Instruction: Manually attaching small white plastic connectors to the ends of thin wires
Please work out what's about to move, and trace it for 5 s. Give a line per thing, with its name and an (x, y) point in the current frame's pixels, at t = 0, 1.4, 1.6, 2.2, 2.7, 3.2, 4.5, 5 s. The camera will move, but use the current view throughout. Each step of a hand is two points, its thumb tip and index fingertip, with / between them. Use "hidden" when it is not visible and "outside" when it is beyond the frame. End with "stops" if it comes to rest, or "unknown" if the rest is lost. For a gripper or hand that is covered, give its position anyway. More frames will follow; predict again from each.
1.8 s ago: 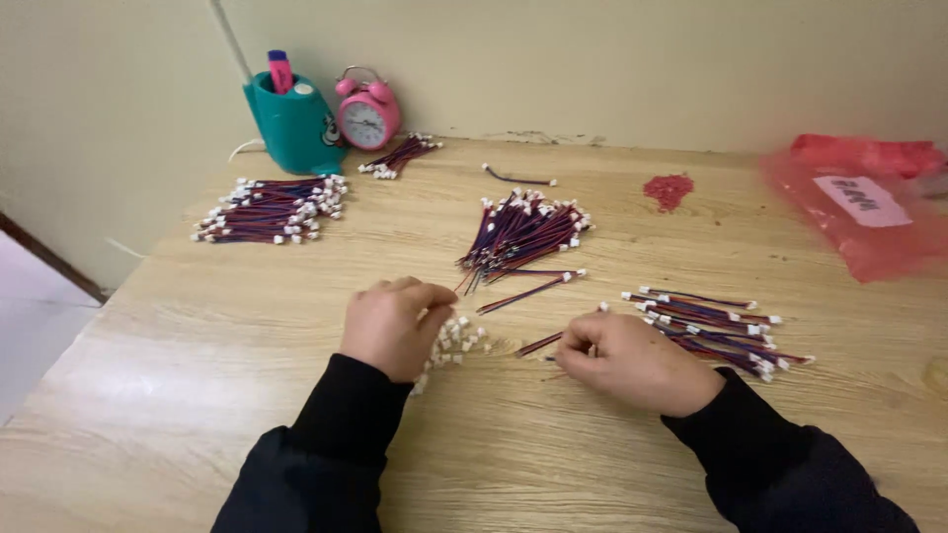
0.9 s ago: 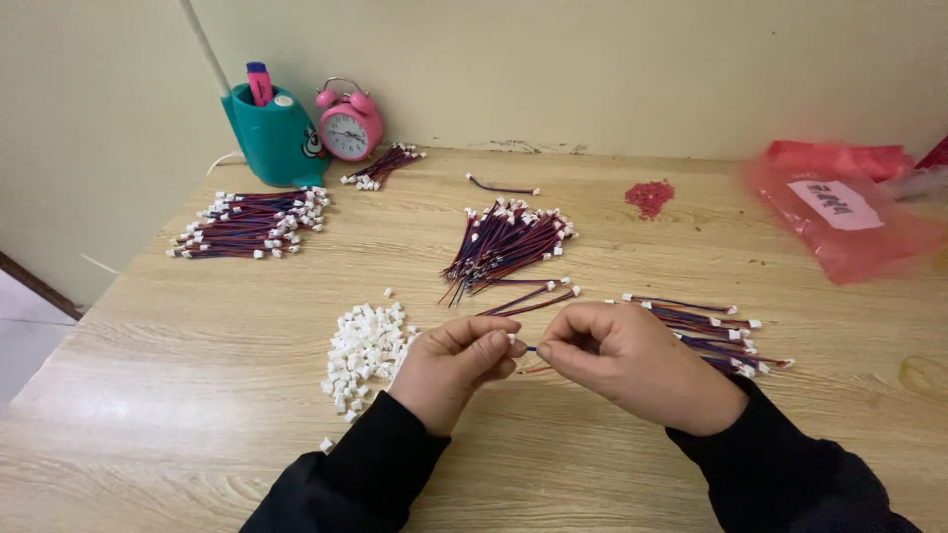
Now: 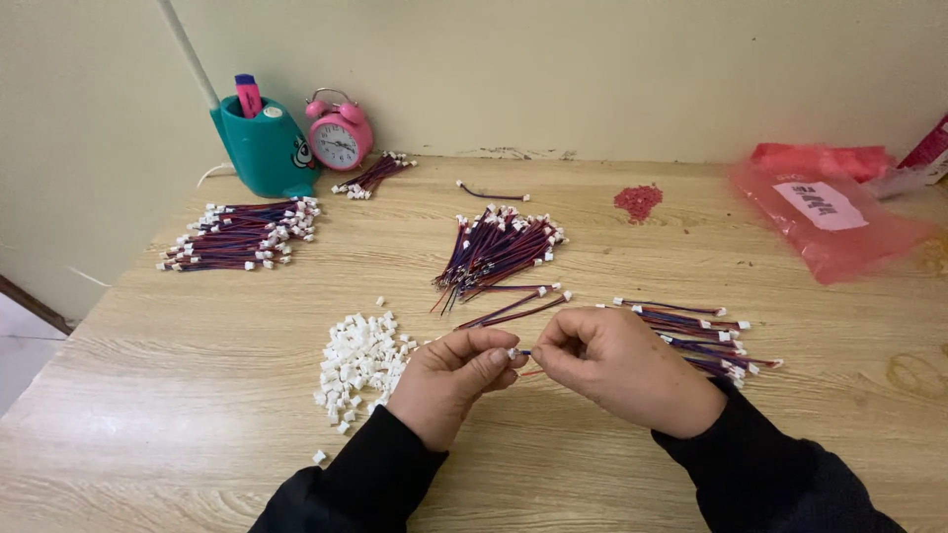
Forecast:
thin multicolored wire lead: (532, 354) (538, 345) (540, 347) (535, 351) (634, 330) hidden hidden hidden
thin multicolored wire lead: (524, 312) (524, 312) (524, 312) (524, 312) (524, 312) (530, 309) (557, 348) (519, 342)
small white plastic connector: (512, 352) (505, 346) (506, 347) (507, 350) (613, 330) hidden hidden hidden
left hand: (504, 355)/(511, 344) (498, 348)/(503, 337) (498, 349)/(504, 337) (499, 352)/(505, 340) (490, 340)/(493, 319) (492, 339)/(494, 323) (505, 355)/(509, 362) (497, 342)/(501, 335)
right hand: (540, 353)/(553, 368) (535, 346)/(542, 353) (534, 349)/(542, 357) (528, 351)/(536, 358) (630, 337)/(632, 331) (559, 301)/(569, 292) (602, 329)/(601, 315) (537, 343)/(537, 354)

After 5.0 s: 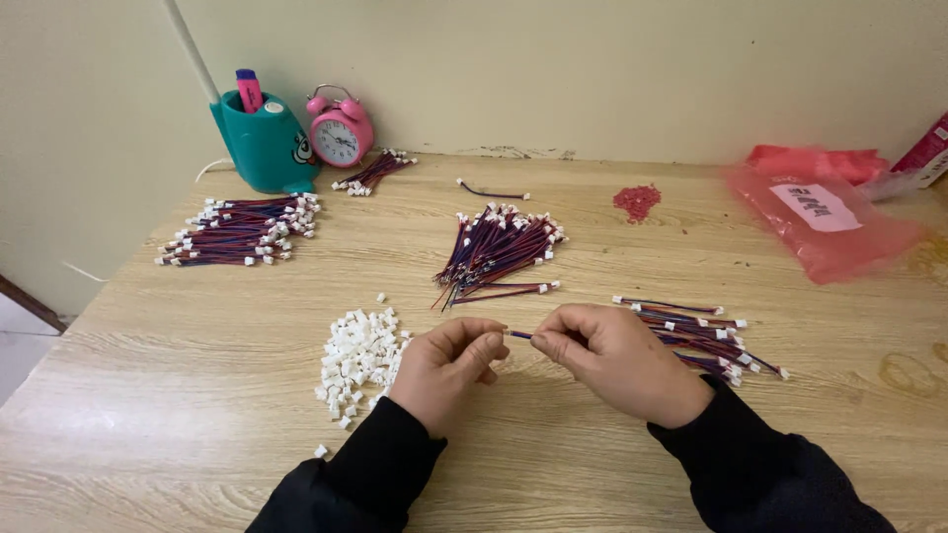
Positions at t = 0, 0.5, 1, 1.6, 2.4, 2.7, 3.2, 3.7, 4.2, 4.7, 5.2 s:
thin multicolored wire lead: (524, 336) (526, 339) (524, 344) (525, 347) (531, 346) (532, 350) (530, 354) (530, 355) (531, 355) (531, 363) (524, 357)
left hand: (499, 339)/(502, 331) (507, 340)/(508, 338) (506, 345)/(508, 347) (383, 286)/(374, 277) (499, 339)/(500, 333) (500, 349)/(515, 340) stops
right hand: (539, 339)/(539, 350) (539, 339)/(541, 352) (534, 343)/(527, 331) (530, 349)/(536, 365) (535, 346)/(546, 364) (541, 354)/(550, 369) (538, 359)/(545, 367) (539, 362)/(547, 370) (538, 357)/(547, 368) (535, 368)/(545, 372) (531, 357)/(533, 368)

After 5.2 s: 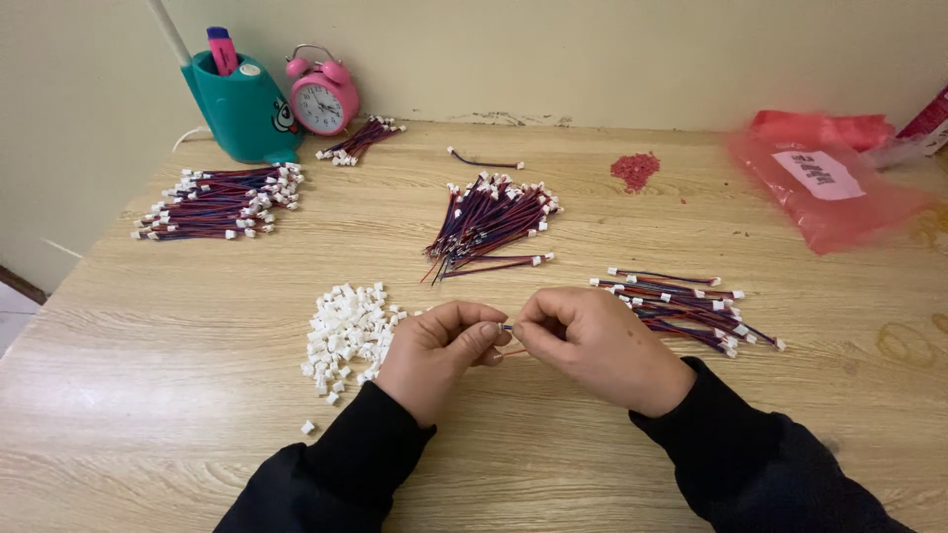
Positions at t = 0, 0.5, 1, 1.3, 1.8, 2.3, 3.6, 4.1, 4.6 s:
thin multicolored wire lead: (512, 332) (511, 319) (518, 319) (519, 321) (511, 324) (583, 311) hidden hidden hidden
thin multicolored wire lead: (490, 268) (490, 268) (490, 268) (490, 268) (490, 268) (490, 268) (528, 335) (542, 308) (494, 318)
small white plastic connector: (499, 327) (497, 318) (496, 320) (497, 321) (498, 322) (553, 308) hidden hidden hidden
left hand: (496, 327)/(502, 315) (489, 318)/(497, 311) (489, 318)/(497, 312) (490, 320)/(499, 314) (489, 320)/(497, 314) (486, 322)/(489, 291) (523, 341)/(525, 325) (479, 316)/(480, 327) (486, 321)/(487, 330)
right hand: (521, 332)/(523, 343) (521, 318)/(510, 324) (525, 326)/(532, 330) (528, 324)/(531, 332) (518, 326)/(527, 335) (576, 317)/(579, 316) (531, 338)/(534, 338) (609, 313)/(607, 303) (493, 321)/(503, 323)

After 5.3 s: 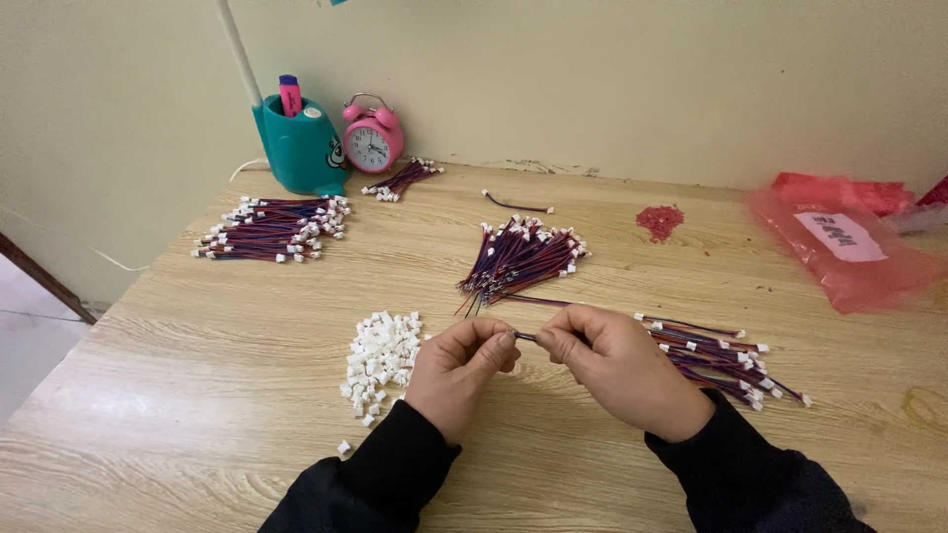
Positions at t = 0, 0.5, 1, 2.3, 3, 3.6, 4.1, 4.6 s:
thin multicolored wire lead: (527, 338) (526, 335) (515, 338) (521, 349) (527, 360) (526, 361) (531, 351) (526, 357)
left hand: (508, 337)/(512, 339) (511, 341)/(513, 335) (503, 339)/(503, 338) (518, 345)/(519, 342) (485, 362)/(484, 359) (473, 367)/(473, 363) (512, 347)/(517, 341) (510, 345)/(514, 351)
right hand: (539, 335)/(551, 355) (537, 342)/(542, 355) (525, 347)/(530, 357) (529, 346)/(521, 352) (531, 360)/(533, 368) (532, 361)/(532, 369) (543, 351)/(543, 364) (533, 364)/(532, 368)

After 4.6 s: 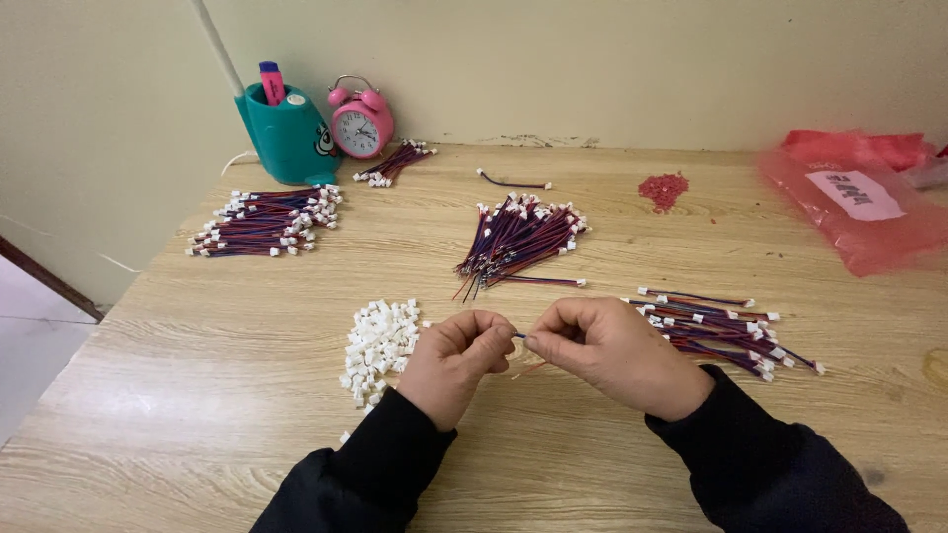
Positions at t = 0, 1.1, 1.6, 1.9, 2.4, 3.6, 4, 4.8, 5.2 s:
left hand: (508, 326)/(512, 332) (502, 327)/(518, 321) (508, 328)/(517, 321) (504, 325)/(509, 308) (508, 326)/(517, 328) (515, 336)/(522, 339) stops
right hand: (531, 344)/(530, 348) (540, 338)/(537, 345) (538, 342)/(545, 349) (536, 337)/(538, 346) (532, 339)/(535, 346) (536, 341)/(546, 357) (534, 341)/(544, 352) (537, 329)/(546, 343) (538, 329)/(550, 343)

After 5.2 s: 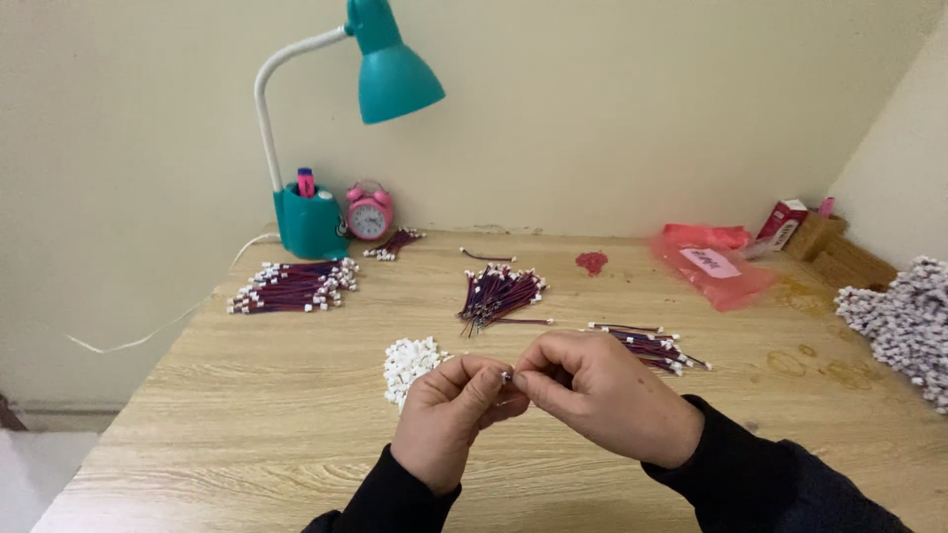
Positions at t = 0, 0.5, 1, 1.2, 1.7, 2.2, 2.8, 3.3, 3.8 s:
thin multicolored wire lead: (514, 378) (520, 380) (508, 369) (531, 368) (521, 348) (521, 352) (525, 361) (545, 365) hidden
small white plastic connector: (505, 376) (510, 376) (501, 367) (500, 366) (498, 346) (503, 354) (511, 361) (528, 363) hidden
left hand: (495, 372)/(504, 382) (502, 375)/(510, 382) (495, 370)/(502, 377) (488, 362)/(496, 373) (487, 341)/(491, 347) (493, 350)/(494, 338) (501, 358)/(499, 345) (511, 368)/(510, 351) (476, 345)/(473, 324)
right hand: (516, 379)/(529, 394) (523, 376)/(530, 392) (513, 371)/(517, 378) (514, 381)/(503, 363) (525, 375)/(530, 373) (524, 360)/(538, 363) (526, 357)/(541, 375) (535, 375)/(548, 371) (558, 325)/(568, 312)

